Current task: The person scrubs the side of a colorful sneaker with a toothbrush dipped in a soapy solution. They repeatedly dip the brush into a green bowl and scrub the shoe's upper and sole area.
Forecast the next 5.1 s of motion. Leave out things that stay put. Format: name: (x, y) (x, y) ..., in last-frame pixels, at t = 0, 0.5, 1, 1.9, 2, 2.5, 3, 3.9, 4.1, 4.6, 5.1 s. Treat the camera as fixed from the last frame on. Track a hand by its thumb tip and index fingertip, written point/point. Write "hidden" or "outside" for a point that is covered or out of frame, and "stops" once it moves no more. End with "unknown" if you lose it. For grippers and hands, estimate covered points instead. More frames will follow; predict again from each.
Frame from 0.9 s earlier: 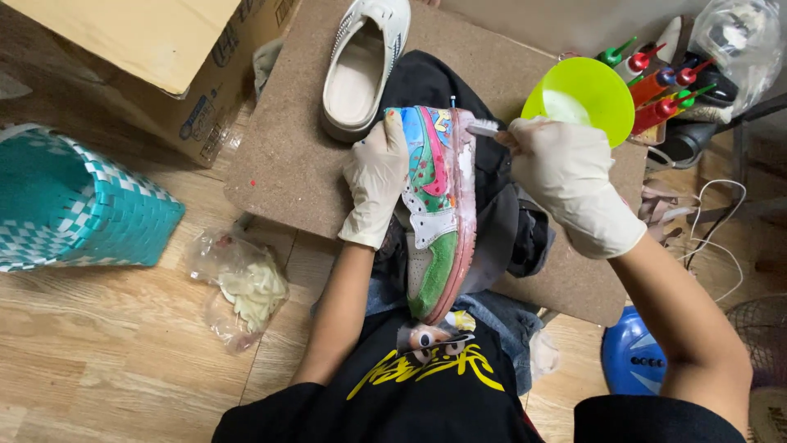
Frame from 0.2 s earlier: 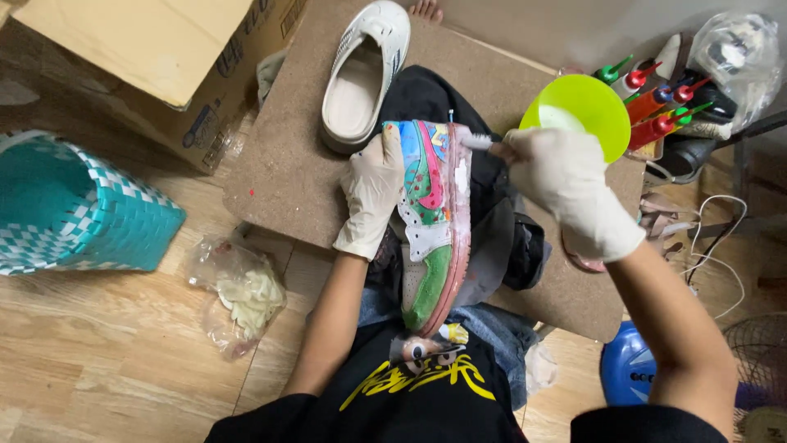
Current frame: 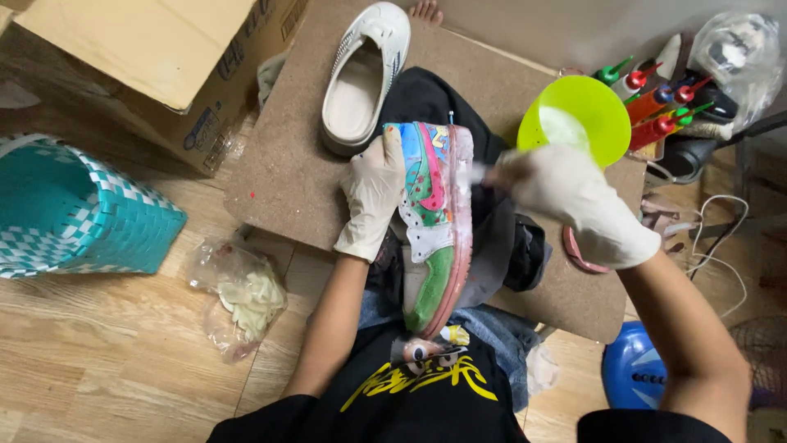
white toothbrush: (496, 177) (488, 186) (481, 193) (485, 219) (481, 217) (489, 177) (492, 194) (481, 199) (489, 195) (483, 201) (498, 167)
right hand: (491, 181)/(495, 174) (487, 175)/(503, 177) (485, 184)/(494, 181) (492, 208)/(499, 203) (500, 229)/(501, 222) (488, 196)/(489, 192) (503, 225)/(484, 215) (497, 212)/(480, 199) (508, 187)/(509, 179) (510, 193)/(504, 180) (510, 178)/(525, 179)

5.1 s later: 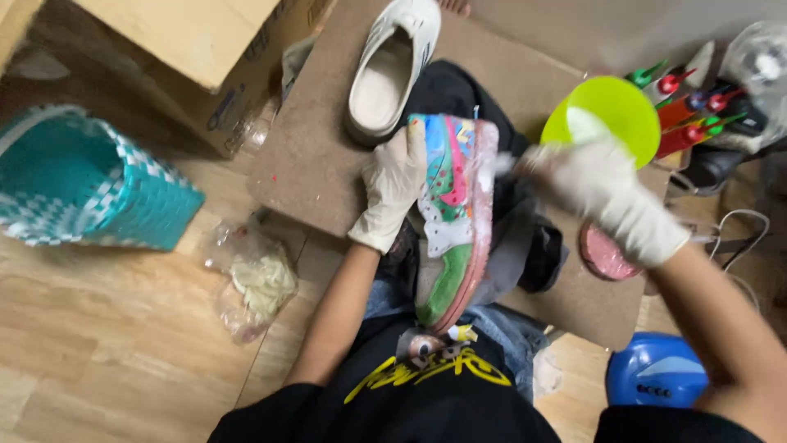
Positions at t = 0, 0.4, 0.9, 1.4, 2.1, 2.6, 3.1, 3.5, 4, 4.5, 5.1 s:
white toothbrush: (519, 166) (504, 186) (518, 170) (530, 181) (574, 200) (627, 232) (658, 235) (636, 174) (600, 133) (628, 124) (627, 163)
left hand: (417, 134)/(413, 135) (419, 128)/(417, 140) (419, 127)/(419, 149) (417, 126)/(419, 140) (413, 126)/(415, 139) (413, 120)/(411, 129) (413, 118)/(411, 133) (413, 119)/(412, 125) stops
right hand: (531, 178)/(546, 180) (516, 193)/(518, 183) (543, 171)/(551, 165) (543, 212)/(533, 198) (578, 223)/(553, 215) (621, 268)/(600, 236) (649, 257)/(636, 241) (640, 192)/(624, 185) (622, 119)/(623, 122) (666, 137)/(673, 147) (636, 186)/(647, 198)

